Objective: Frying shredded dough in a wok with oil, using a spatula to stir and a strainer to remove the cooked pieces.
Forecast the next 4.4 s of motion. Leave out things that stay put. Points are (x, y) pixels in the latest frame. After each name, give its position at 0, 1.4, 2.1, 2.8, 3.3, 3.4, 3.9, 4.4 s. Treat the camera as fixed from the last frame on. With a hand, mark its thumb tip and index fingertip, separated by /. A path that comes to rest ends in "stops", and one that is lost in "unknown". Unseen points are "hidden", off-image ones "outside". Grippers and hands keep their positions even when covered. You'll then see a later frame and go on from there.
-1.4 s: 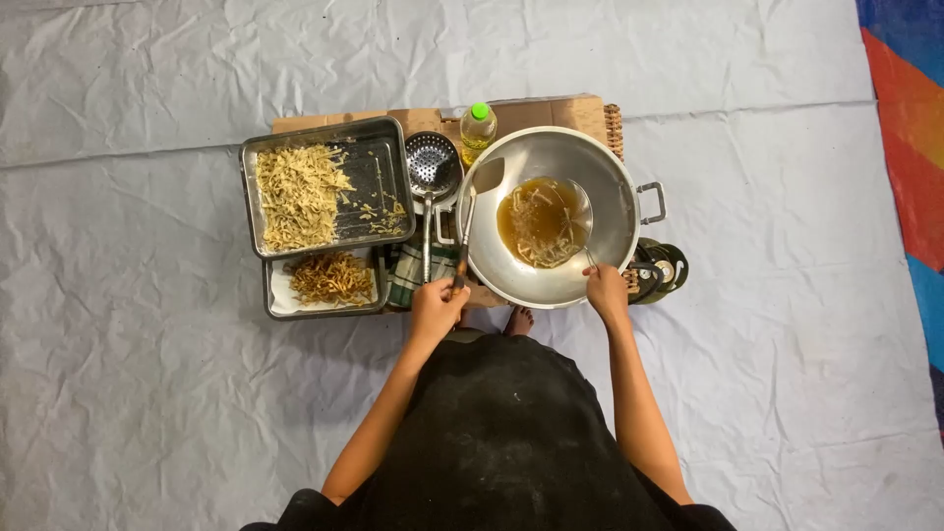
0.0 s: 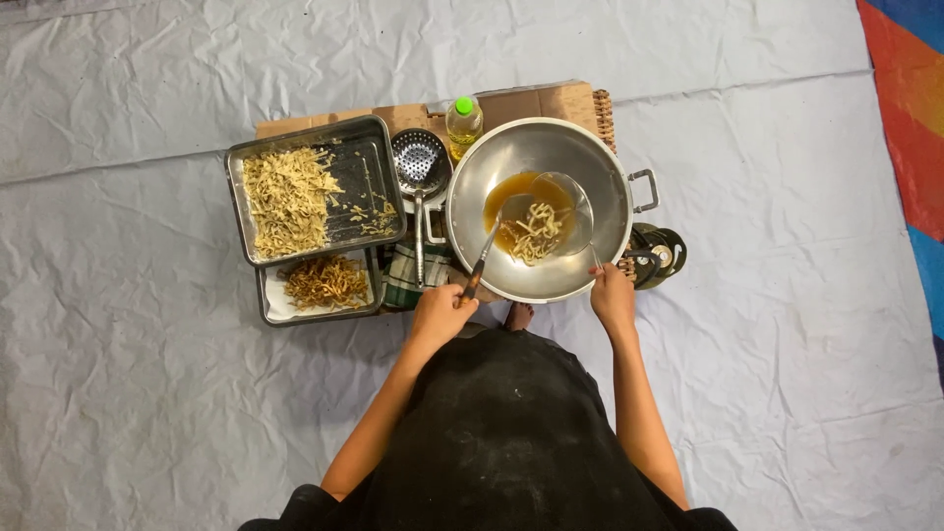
metal spatula with wooden handle: (491, 239) (466, 226) (468, 234) (462, 230) stops
wire mesh strainer: (556, 218) (553, 214) (576, 208) (562, 193) (546, 191) (559, 185) (568, 185) (546, 193)
batch of frying dough strips: (537, 232) (534, 218) (516, 217) stops
left hand: (477, 303)/(466, 308) (459, 290)/(456, 295) (461, 297)/(456, 297) (456, 293)/(452, 296) stops
right hand: (602, 269)/(590, 273) (596, 271)/(587, 271) (606, 265)/(604, 264) (598, 252)/(595, 251) (585, 248)/(579, 246) (593, 244)/(588, 244) (600, 246)/(595, 245) (578, 247)/(570, 248)

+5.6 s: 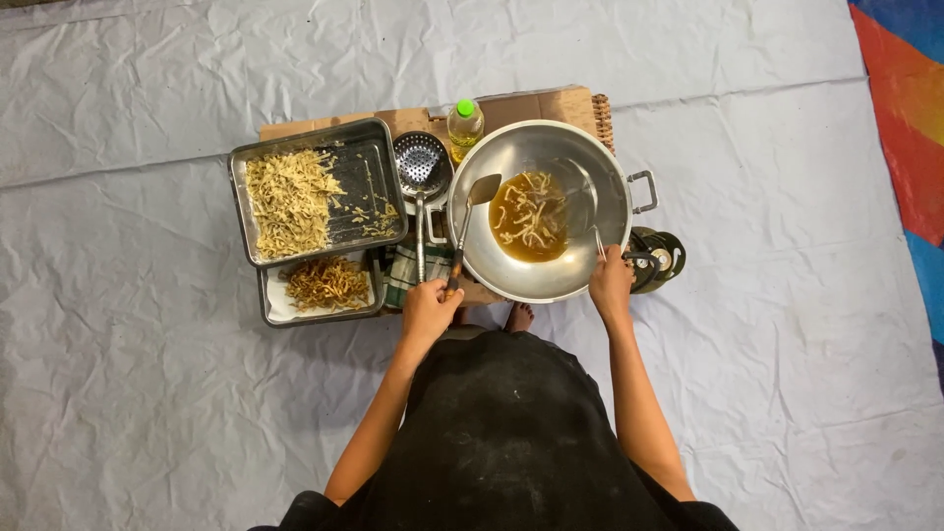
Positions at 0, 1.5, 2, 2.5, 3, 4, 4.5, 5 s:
metal spatula with wooden handle: (465, 227) (469, 225) (463, 224) (472, 226) (514, 249) (461, 218) stops
wire mesh strainer: (569, 199) (562, 178) (601, 182) (612, 191) (611, 193) (527, 227) (552, 199) (605, 188)
batch of frying dough strips: (527, 211) (527, 211) (527, 211) (527, 211) (544, 226) (515, 220) (543, 197) (606, 187)
left hand: (458, 292)/(453, 293) (465, 290)/(461, 300) (460, 287)/(456, 299) (468, 285)/(464, 296) (501, 297)/(496, 308) (459, 284)/(456, 290) stops
right hand: (602, 256)/(601, 253) (591, 241)/(591, 235) (625, 252)/(614, 248) (639, 262)/(631, 256) (638, 264)/(631, 257) (557, 280)/(549, 278) (584, 264)/(576, 258) (622, 260)/(623, 252)

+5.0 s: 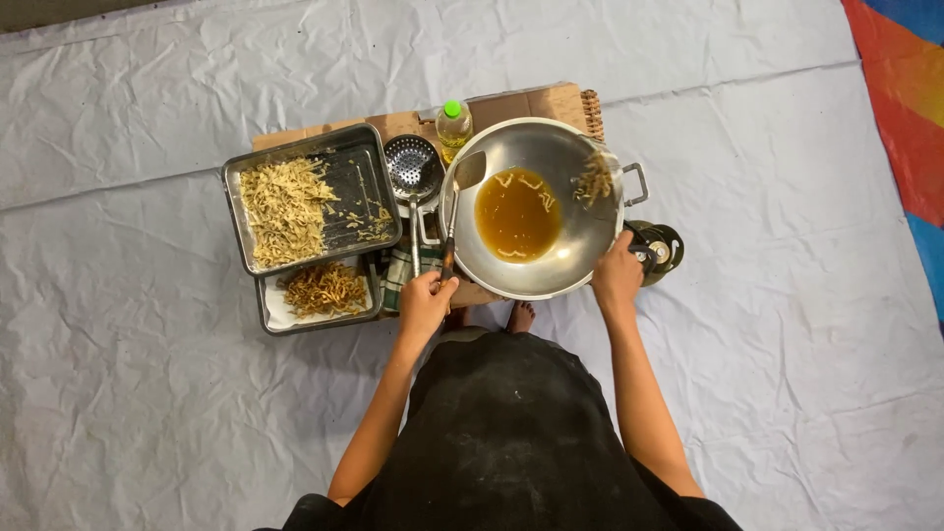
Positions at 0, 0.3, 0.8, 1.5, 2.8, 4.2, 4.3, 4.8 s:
metal spatula with wooden handle: (454, 212) (451, 214) (444, 211) (450, 214) (461, 225) (482, 232) (481, 229) (458, 217)
wire mesh strainer: (596, 181) (548, 195) (512, 190) (581, 200) (535, 214) (524, 216) (528, 219) (534, 220)
batch of frying dough strips: (593, 180) (532, 198) (496, 189) (576, 197) (522, 219) (515, 209) stops
left hand: (453, 281)/(451, 287) (452, 282)/(450, 288) (447, 280)/(445, 283) (453, 281)/(448, 283) (458, 288)/(456, 294) (478, 288)/(471, 291) (476, 287)/(470, 289) (456, 280)/(453, 286)
right hand: (616, 252)/(617, 245) (564, 261)/(563, 254) (538, 248)/(530, 245) (612, 255)/(611, 254) (567, 261)/(564, 267) (556, 261)/(556, 265) (564, 263)/(563, 267) (574, 263)/(576, 267)

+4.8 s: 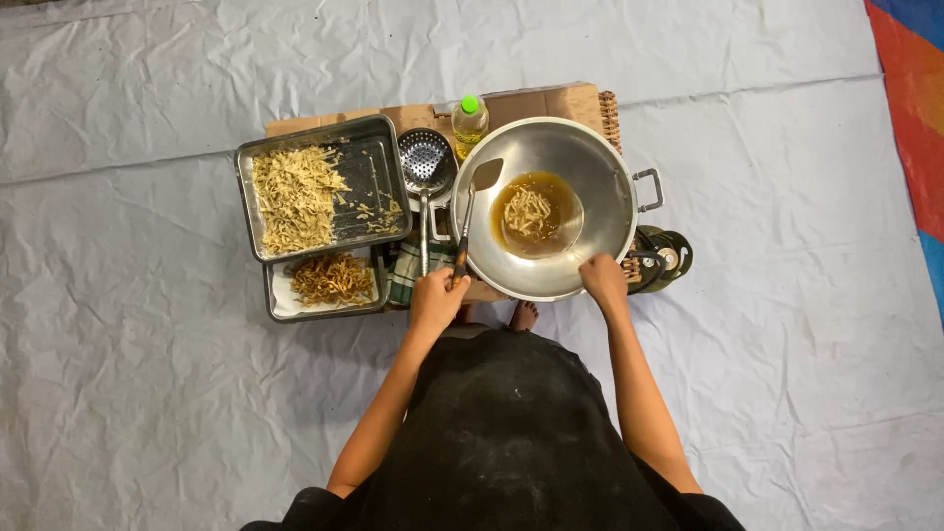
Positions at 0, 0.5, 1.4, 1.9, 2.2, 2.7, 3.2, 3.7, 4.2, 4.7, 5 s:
metal spatula with wooden handle: (469, 215) (473, 221) (464, 215) (464, 214) (456, 209) (506, 216) (542, 237) (517, 232) (484, 223) (470, 222) (468, 220)
wire mesh strainer: (544, 221) (548, 214) (560, 204) (544, 225) (515, 229) (550, 198) (559, 200) (558, 199) (558, 207) (556, 208) (599, 212)
batch of frying dough strips: (527, 211) (526, 209) (547, 203) (538, 223) (501, 230) (537, 194) (539, 191) (551, 201) (545, 210) (522, 216) (522, 216)
left hand: (463, 278)/(460, 284) (466, 281)/(463, 289) (461, 278)/(458, 288) (460, 278)/(456, 288) (453, 277)/(450, 282) (503, 294)/(498, 290) (538, 306)/(533, 318) (513, 298)/(510, 302) (483, 292)/(477, 291) (461, 287)/(454, 287) (455, 285)/(450, 286)
right hand: (582, 267)/(584, 271) (584, 262)/(587, 266) (599, 254)/(593, 261) (582, 278)/(585, 279) (559, 277)/(555, 285) (551, 269)/(545, 274) (543, 259)/(533, 274) (557, 267)/(552, 269) (585, 283)/(589, 278) (578, 278)/(580, 280) (599, 282)/(602, 280)

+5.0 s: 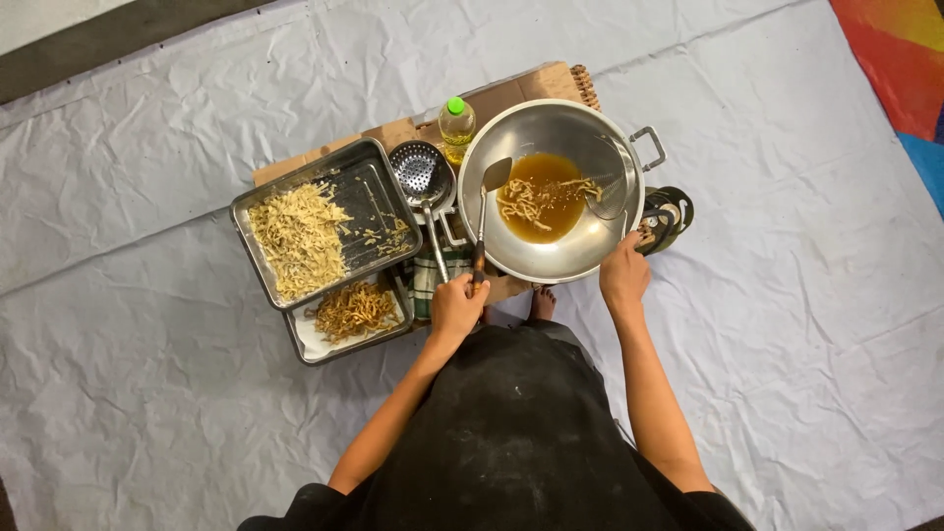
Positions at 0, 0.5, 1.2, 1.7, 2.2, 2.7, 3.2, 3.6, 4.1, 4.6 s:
metal spatula with wooden handle: (482, 218) (473, 205) (471, 206) (479, 210) (481, 213) (479, 205) (462, 203) (461, 207) (507, 214) (537, 214)
wire mesh strainer: (606, 181) (528, 199) (553, 173) (559, 176) (565, 175) (565, 177) (611, 168) (564, 201) (545, 190) (550, 194)
batch of frying dough strips: (531, 202) (510, 195) (534, 163) (542, 167) (547, 164) (550, 167) (603, 165) (563, 193) (536, 185) (536, 187)
left hand: (485, 285)/(479, 287) (479, 278)/(473, 278) (473, 276)/(468, 276) (476, 279)/(475, 280) (476, 278)/(479, 282) (466, 268)/(472, 268) (466, 275)/(464, 272) (465, 277)/(465, 275) (508, 282)/(508, 287) (536, 290)/(524, 286)
right hand: (622, 249)/(625, 246) (546, 254)/(544, 259) (573, 243)/(568, 247) (572, 244)/(568, 246) (576, 245)/(572, 248) (577, 246)/(573, 248) (629, 232)/(629, 237) (589, 255)/(590, 259) (550, 259)/(541, 264) (545, 262)/(531, 263)

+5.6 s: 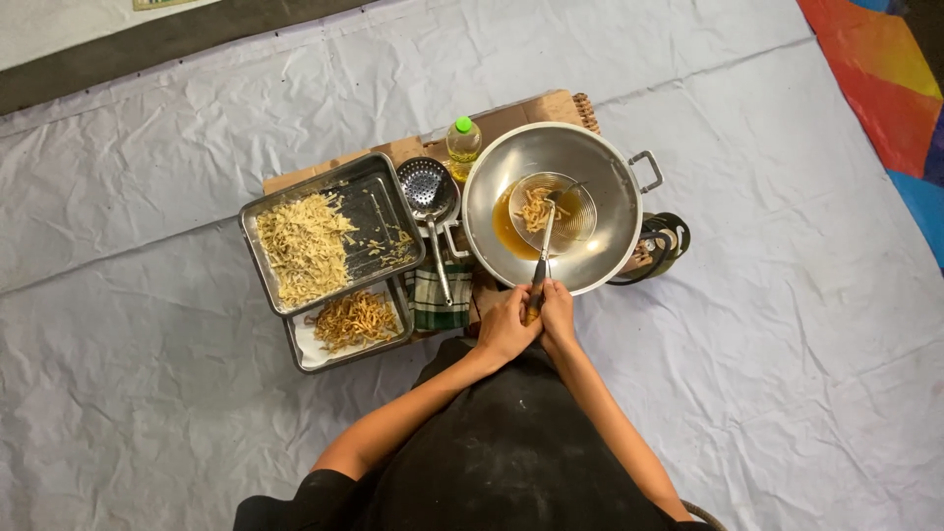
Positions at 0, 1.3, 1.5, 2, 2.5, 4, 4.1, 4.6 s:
metal spatula with wooden handle: (547, 236) (534, 233) (527, 226) (528, 221) (538, 222) (563, 241) (569, 242) (581, 243)
wire mesh strainer: (553, 215) (545, 213) (537, 207) (536, 198) (545, 193) (568, 207) (574, 209) (584, 208)
batch of frying dough strips: (538, 208) (530, 207) (521, 201) (521, 193) (529, 189) (550, 203) (554, 203) (565, 203)
handful of raw shredded dough: hidden hidden hidden hidden hidden (312, 250) (331, 240) (497, 239)
left hand: (546, 314)/(532, 300) (359, 265)/(349, 259) (344, 266)/(335, 259) (332, 243)/(314, 218) (324, 246)/(325, 239) (313, 252)/(307, 246) (331, 246)/(324, 242) (501, 246)/(498, 234)
right hand: (548, 280)/(536, 284) (535, 266)/(526, 268) (528, 260)/(519, 262) (529, 257)/(523, 261) (541, 262)/(535, 267) (570, 282)/(562, 289) (576, 284)/(569, 293) (595, 284)/(585, 291)

